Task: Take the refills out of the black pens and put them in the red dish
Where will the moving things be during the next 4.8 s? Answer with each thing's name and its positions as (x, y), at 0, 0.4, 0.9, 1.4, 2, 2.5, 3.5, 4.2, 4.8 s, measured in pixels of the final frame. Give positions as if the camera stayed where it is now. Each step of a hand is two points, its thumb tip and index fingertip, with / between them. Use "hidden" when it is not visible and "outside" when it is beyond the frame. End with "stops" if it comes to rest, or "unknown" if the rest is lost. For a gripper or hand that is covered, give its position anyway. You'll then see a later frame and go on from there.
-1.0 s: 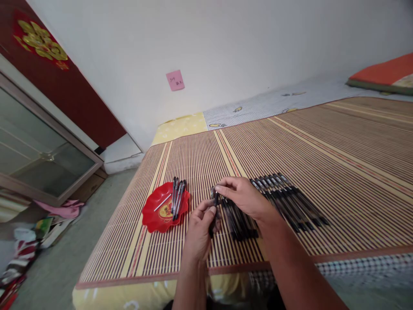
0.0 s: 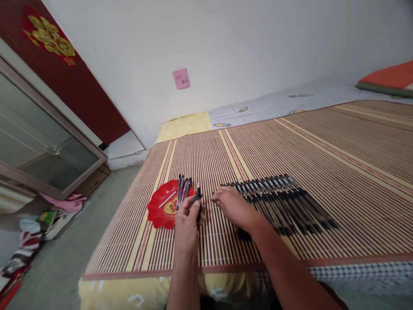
black pen: (198, 204) (199, 204) (203, 207) (211, 207) (214, 205) (216, 207) (207, 202) (172, 191) (176, 192)
clear and black pen cap: (214, 191) (214, 191) (214, 190) (224, 176) (219, 187) (218, 189) (208, 185) (172, 178) (176, 179)
left hand: (201, 200)/(200, 197) (201, 200)/(200, 198) (205, 200)/(204, 200) (214, 202)/(214, 204) (220, 205)/(217, 202) (220, 207)/(216, 201) (209, 204)/(207, 203) (176, 190)/(173, 192) (179, 189)/(178, 188)
right hand: (221, 199)/(212, 199) (219, 203)/(215, 204) (216, 195)/(211, 189) (225, 177)/(225, 169) (221, 181)/(215, 177) (220, 185)/(212, 178) (223, 184)/(219, 178) (229, 181)/(225, 178) (227, 182)/(222, 179)

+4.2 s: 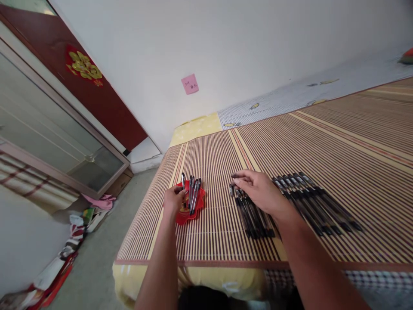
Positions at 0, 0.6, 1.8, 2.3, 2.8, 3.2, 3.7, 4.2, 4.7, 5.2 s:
black pen: hidden hidden (237, 209) (237, 209) (237, 209) (237, 209) (237, 209) (234, 206) (224, 206) (234, 207)
left hand: (187, 190)/(185, 191) (190, 189)/(190, 187) (227, 252)/(228, 270) (230, 271)/(242, 296) (188, 286)/(225, 269) (217, 284)/(234, 283) (239, 231)/(236, 232) (236, 219)/(230, 210) (229, 209)/(226, 211) (242, 211)/(235, 212)
right hand: (234, 180)/(230, 177) (233, 181)/(229, 179) (241, 181)/(243, 190) (273, 275)/(262, 306) (301, 256)/(258, 265) (262, 287)/outside (248, 293)/(259, 303) (252, 296)/(262, 305) (254, 297)/(263, 309) (255, 299)/(263, 309)

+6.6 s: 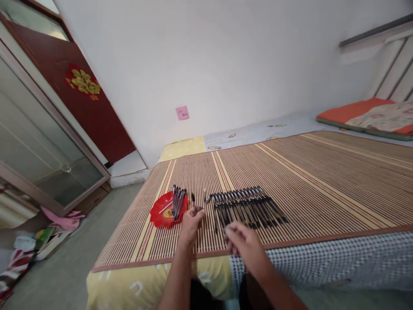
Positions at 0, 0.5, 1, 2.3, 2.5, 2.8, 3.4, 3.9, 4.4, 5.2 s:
black pen: (194, 210) (193, 201) (193, 199) (173, 197) (173, 198) (174, 199) (176, 198) (185, 197) (185, 196) (188, 196)
thin pen refill: (206, 207) (204, 197) (201, 198) (187, 195) (188, 196) (189, 196) (190, 197) (198, 201) stops
left hand: (207, 208)/(203, 212) (205, 201)/(201, 203) (205, 202)/(202, 203) (187, 197)/(184, 199) (188, 197)/(187, 197) (188, 198)/(189, 196) (190, 199)/(190, 197) (199, 201)/(198, 200) (198, 201)/(201, 201) (203, 201)/(201, 199)
right hand: (224, 228)/(224, 236) (201, 182)/(201, 184) (201, 185)/(202, 186) (205, 190)/(203, 193) (203, 193)/(202, 196) (201, 197)/(201, 196) (200, 180)/(199, 180) (205, 181)/(205, 179) (205, 185)/(204, 184) (203, 186)/(205, 188)

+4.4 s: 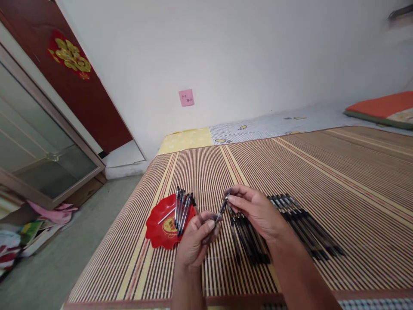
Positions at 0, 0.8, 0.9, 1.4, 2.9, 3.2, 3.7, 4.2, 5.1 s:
black pen: (198, 214) (201, 213) (206, 211) (219, 222) (221, 226) stops
thin pen refill: (216, 221) (220, 220) (221, 216) (245, 186) hidden hidden hidden hidden hidden
metal pen tip: (227, 197) (228, 199) (230, 197) (268, 177) (230, 199) (230, 200) (228, 200) (230, 198) (228, 201)
left hand: (216, 221)/(219, 218) (224, 222)/(219, 215) (211, 208)/(218, 205) (219, 216)/(221, 215) (224, 220)/(227, 222) (226, 222)/(226, 222) (225, 221)/(227, 221) (227, 222)/(227, 223) (228, 222)/(224, 221)
right hand: (227, 197)/(224, 194) (226, 199)/(227, 201) (229, 195)/(231, 197) (268, 174)/(269, 177) (229, 199)/(226, 199) (232, 191)/(224, 195) (231, 191)/(225, 194) (231, 192)/(224, 193) (228, 198)/(224, 199)

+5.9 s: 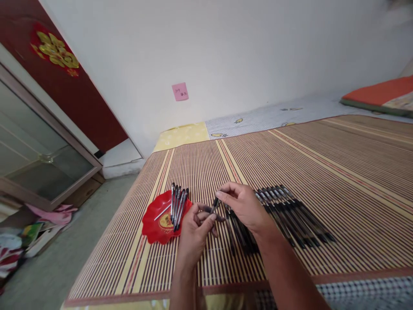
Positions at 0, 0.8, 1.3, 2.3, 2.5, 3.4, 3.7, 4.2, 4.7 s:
black pen: (211, 217) (195, 208) (191, 210) (204, 217) (208, 218) (208, 217) (209, 217) (211, 215) (178, 209)
metal pen tip: (217, 197) (194, 188) (190, 189) (210, 196) (215, 197) hidden hidden hidden hidden
clear and black pen cap: hidden hidden (212, 222) (225, 181) (225, 182) (215, 194) (213, 196) (212, 196) (177, 192)
left hand: (218, 213)/(210, 213) (198, 207)/(194, 208) (195, 207)/(191, 207) (211, 217)/(205, 214) (215, 219)/(208, 215) (212, 215)/(213, 214) (212, 216)/(212, 215) (216, 215)/(211, 215) (181, 211)/(181, 207)
right hand: (216, 193)/(218, 196) (223, 206)/(215, 208) (213, 213)/(214, 208) (225, 181)/(227, 177) (226, 180)/(226, 175) (216, 191)/(213, 185) (212, 197)/(213, 192) (212, 195)/(213, 192) (222, 185)/(221, 183)

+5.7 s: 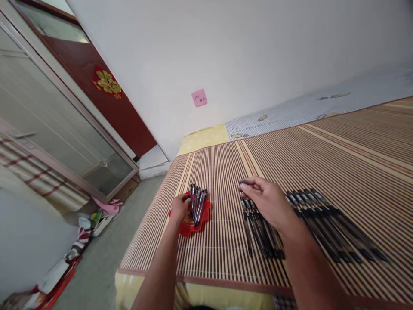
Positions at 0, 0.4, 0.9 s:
left hand: (193, 198)/(193, 199) (192, 195)/(192, 198) (181, 197)/(182, 200)
right hand: (240, 185)/(239, 184) (243, 184)/(241, 183) (256, 173)/(254, 178)

